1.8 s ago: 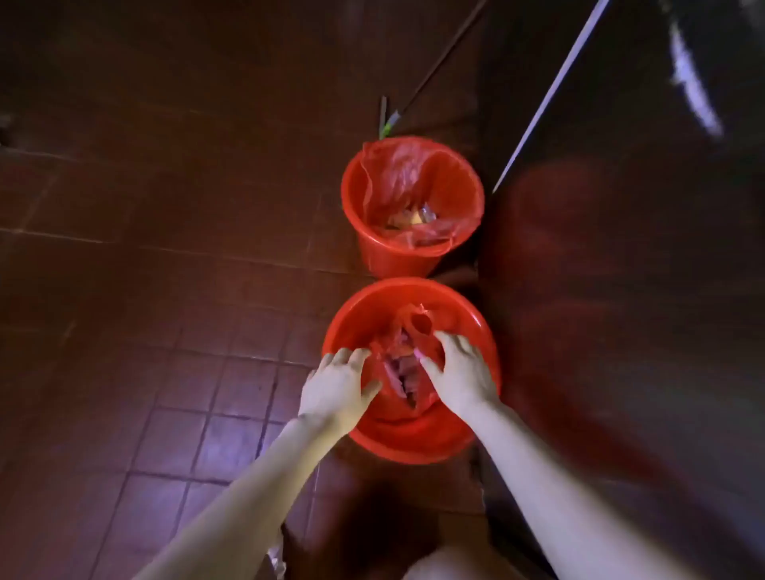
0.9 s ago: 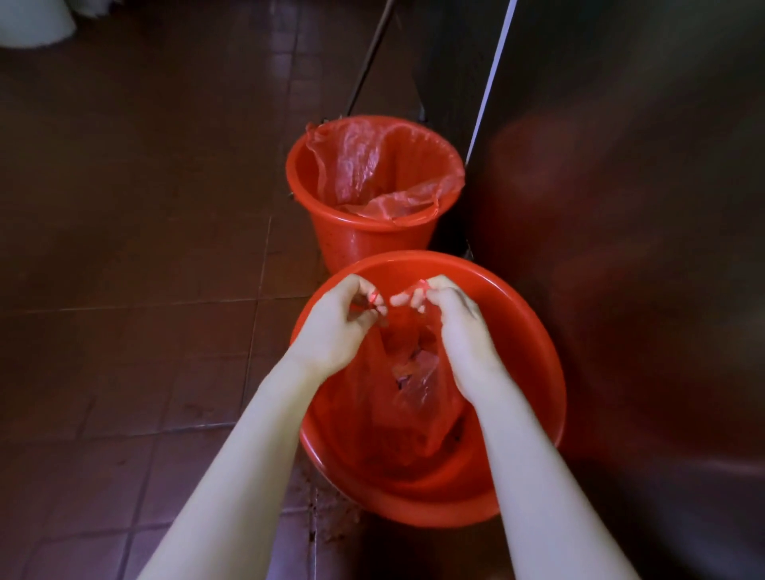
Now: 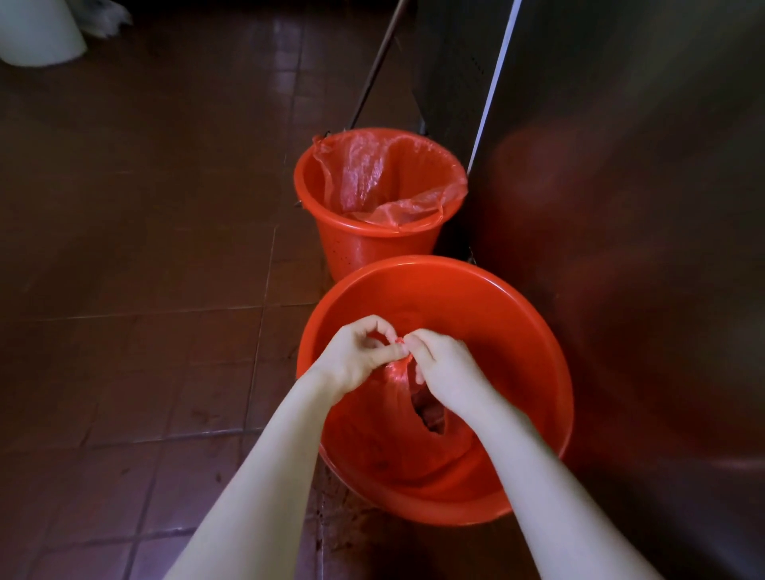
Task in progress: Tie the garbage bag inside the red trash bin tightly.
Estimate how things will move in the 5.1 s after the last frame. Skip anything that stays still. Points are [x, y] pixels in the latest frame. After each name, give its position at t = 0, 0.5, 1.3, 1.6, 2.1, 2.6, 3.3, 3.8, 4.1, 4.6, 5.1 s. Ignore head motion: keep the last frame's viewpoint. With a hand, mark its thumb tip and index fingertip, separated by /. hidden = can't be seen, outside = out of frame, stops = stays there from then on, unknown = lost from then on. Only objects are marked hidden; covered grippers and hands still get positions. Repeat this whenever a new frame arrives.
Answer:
red plastic bucket: [435, 390] [435, 390] [435, 390] [435, 390] [435, 390] [435, 390] [435, 390] [435, 390] [430, 384] [280, 361] [155, 307]
red garbage bag: [406, 419] [407, 423] [412, 429] [414, 427] [413, 416] [410, 410] [411, 413] [409, 415] [222, 264] stops
left hand: [409, 347]/[398, 347] [403, 333]/[403, 346] [424, 367]/[409, 364] [403, 350]/[385, 348] [406, 333]/[391, 342] [394, 318]/[374, 329] [358, 355]/[356, 351] [341, 380]/[342, 373] [328, 417]/[320, 405] [185, 468]/[176, 423] [179, 372]/[164, 374]
right hand: [409, 334]/[406, 359] [405, 332]/[406, 348] [430, 347]/[426, 343] [422, 359]/[414, 378] [416, 344]/[418, 344] [443, 336]/[430, 343] [452, 382]/[460, 377] [456, 391]/[456, 372] [545, 397]/[560, 368] [392, 348]/[397, 311] [369, 257]/[371, 222]

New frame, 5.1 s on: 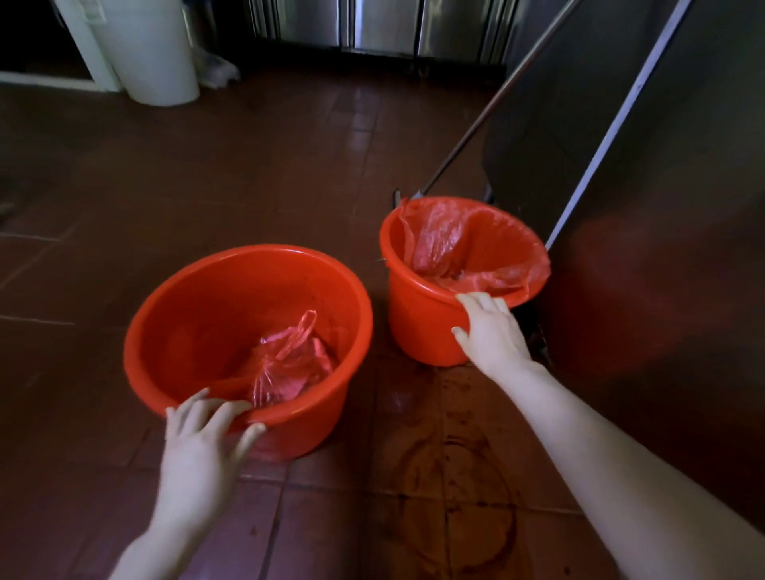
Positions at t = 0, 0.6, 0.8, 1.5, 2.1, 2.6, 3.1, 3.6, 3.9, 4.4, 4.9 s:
red plastic bucket: [253, 349] [276, 300] [278, 302] [300, 320] stops
red plastic bucket: [460, 275] [460, 282] [472, 313] [511, 498] [514, 521] stops
red garbage bag: [467, 249] [467, 249] [467, 249] [467, 249] [462, 468] [455, 464] [462, 461] [451, 464] [463, 482] stops
left hand: [268, 422]/[246, 417] [308, 346]/[298, 334] [309, 344]/[299, 332] [434, 560]/[402, 525] [333, 415]/[323, 425] [365, 386]/[373, 362] [342, 363]/[351, 341] [489, 375]/[522, 382] [489, 372]/[491, 354] [488, 376]/[501, 385] [486, 399]/[515, 415]
right hand: [454, 327]/[460, 292] [465, 315]/[448, 292] [493, 365]/[469, 340] outside [651, 470]/[649, 486] [549, 524]/[530, 470] [647, 443]/[629, 455] [524, 346]/[495, 322] [486, 406]/[479, 407] [502, 366]/[482, 393] [524, 353]/[511, 361]

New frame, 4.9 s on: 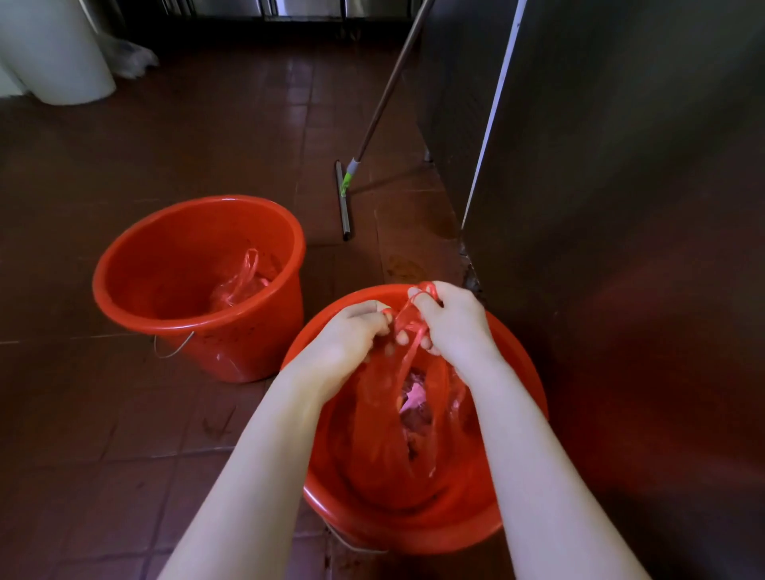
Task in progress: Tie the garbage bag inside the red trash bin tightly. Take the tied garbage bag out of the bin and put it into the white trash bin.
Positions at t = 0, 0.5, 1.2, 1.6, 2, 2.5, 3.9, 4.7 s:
red plastic bucket: [206, 285] [206, 285] [206, 285] [206, 285] [206, 285] [206, 285] [206, 282] [165, 378]
red garbage bag: [240, 287] [240, 287] [240, 287] [240, 287] [240, 287] [240, 287] [240, 287] [199, 407]
red garbage bag: [409, 413] [406, 414] [404, 408] [402, 407] [402, 411] [404, 424] [389, 444] [388, 448]
left hand: [386, 327]/[402, 333] [401, 341]/[382, 336] [374, 306]/[366, 314] [377, 300]/[377, 309] [356, 311]/[351, 325] [366, 316]/[380, 331] [217, 331]/[218, 305] [209, 400]/[205, 374]
right hand: [416, 283]/[411, 294] [412, 307]/[407, 311] [387, 332]/[386, 311] [390, 311]/[396, 309] [415, 347]/[418, 353] [426, 318]/[416, 335] [385, 426]/[374, 380] [388, 403]/[374, 379]

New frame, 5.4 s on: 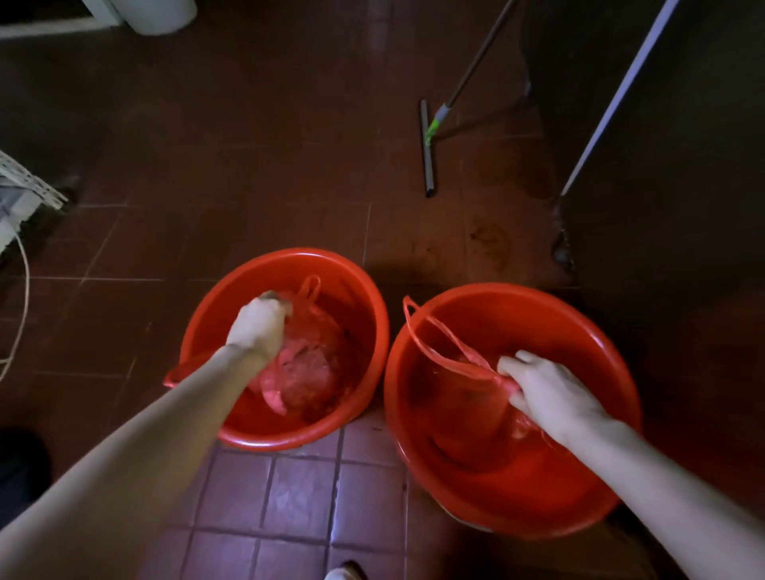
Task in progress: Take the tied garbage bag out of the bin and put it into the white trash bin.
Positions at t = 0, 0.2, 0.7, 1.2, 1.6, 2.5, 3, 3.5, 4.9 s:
red garbage bag: [304, 361] [255, 334] hidden hidden hidden outside outside outside outside
red garbage bag: [476, 413] [492, 422] [522, 312] [321, 130] [238, 104] [168, 13] outside outside outside
left hand: [274, 325]/[291, 316] [213, 305]/[241, 296] unknown
right hand: [513, 392]/[499, 376] [560, 366]/[534, 342] unknown

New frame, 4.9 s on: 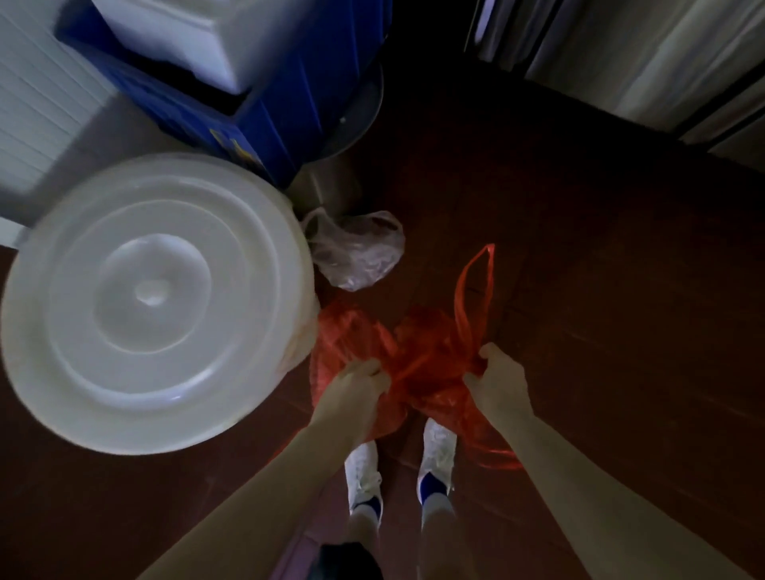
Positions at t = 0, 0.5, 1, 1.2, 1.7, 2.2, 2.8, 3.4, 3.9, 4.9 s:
red garbage bag: [353, 365] [377, 348] [369, 346] [366, 366] stops
round white bin lid: [153, 294] [153, 294] [153, 294] [153, 294] [153, 294] [153, 294] [128, 346] outside [140, 563] [213, 469]
left hand: [381, 390]/[387, 392] [385, 360]/[390, 351] [386, 361]/[391, 350] [372, 359]/[375, 353] [146, 340]/[124, 315] [115, 337]/[107, 310] [92, 430]/[75, 412] outside outside [201, 562]/[191, 542]
right hand: [466, 372]/[473, 354] [453, 355]/[460, 347] [435, 352]/[431, 349] [405, 328]/[401, 325] [207, 306]/[197, 276] [135, 309]/[130, 286] [99, 353]/[94, 341] outside outside [171, 514]/[167, 509]

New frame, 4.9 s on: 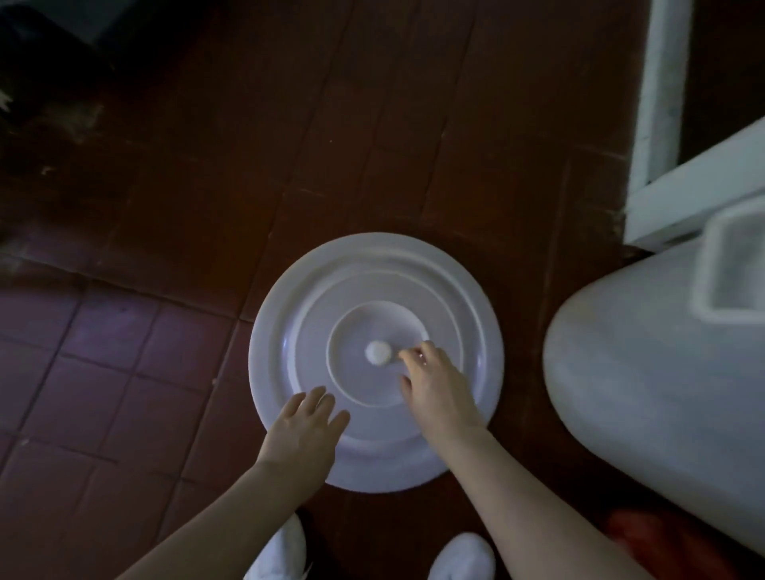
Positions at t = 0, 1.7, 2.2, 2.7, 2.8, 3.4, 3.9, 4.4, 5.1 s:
red garbage bag: outside outside outside outside outside hidden outside outside [718, 380]

